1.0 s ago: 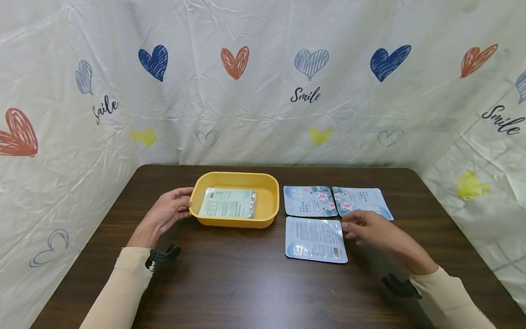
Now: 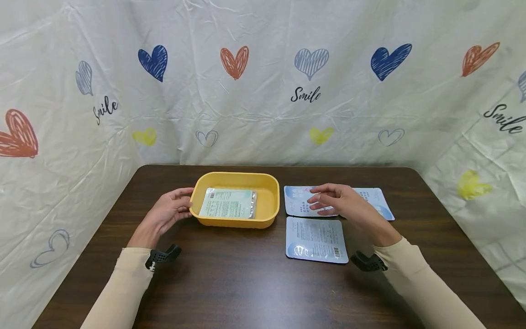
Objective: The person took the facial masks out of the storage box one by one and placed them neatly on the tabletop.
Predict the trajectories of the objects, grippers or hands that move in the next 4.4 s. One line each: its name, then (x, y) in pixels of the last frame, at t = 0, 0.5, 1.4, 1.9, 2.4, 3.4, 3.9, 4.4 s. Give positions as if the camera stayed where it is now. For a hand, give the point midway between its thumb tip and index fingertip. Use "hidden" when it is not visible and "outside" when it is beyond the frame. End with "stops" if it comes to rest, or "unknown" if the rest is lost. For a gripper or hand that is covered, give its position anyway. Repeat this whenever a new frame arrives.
right hand: (320, 196) (300, 190) (263, 184) (252, 185) (247, 187) (251, 188) (251, 187) (246, 188)

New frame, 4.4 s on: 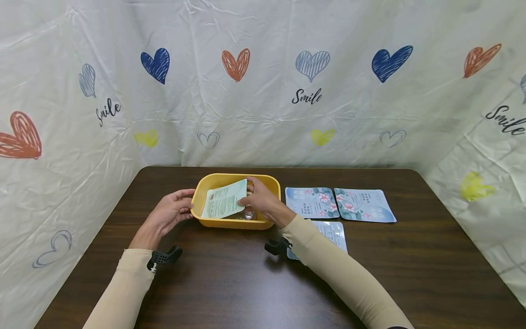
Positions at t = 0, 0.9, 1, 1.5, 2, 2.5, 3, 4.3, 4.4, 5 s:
pale green facial mask packet: (225, 200) (225, 196) (226, 197) (231, 195) (241, 196) (262, 197) (289, 197) (354, 225) (360, 228) (384, 240)
right hand: (247, 189) (248, 185) (249, 184) (257, 181) (268, 180) (291, 182) (320, 184) (385, 211) (391, 214) (414, 228)

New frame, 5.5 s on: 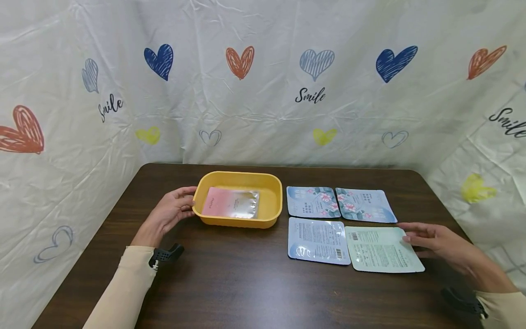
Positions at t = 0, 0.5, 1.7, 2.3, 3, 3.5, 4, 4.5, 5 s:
right hand: (408, 234) (409, 224) (322, 191) (289, 185) (262, 179) (253, 184) (251, 189) (254, 190) (249, 194)

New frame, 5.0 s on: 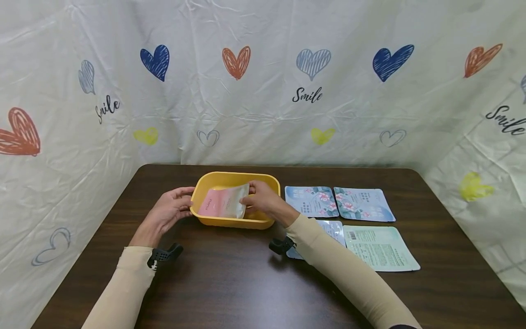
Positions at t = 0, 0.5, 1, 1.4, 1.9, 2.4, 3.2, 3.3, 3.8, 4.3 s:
pink and silver facial mask packet: (224, 201) (226, 195) (237, 194) (249, 198) (272, 211) (293, 234) (321, 277) (323, 281) (326, 292) (321, 293)
right hand: (247, 194) (252, 185) (268, 182) (282, 185) (305, 198) (324, 217) (350, 257) (353, 261) (357, 274) (357, 269)

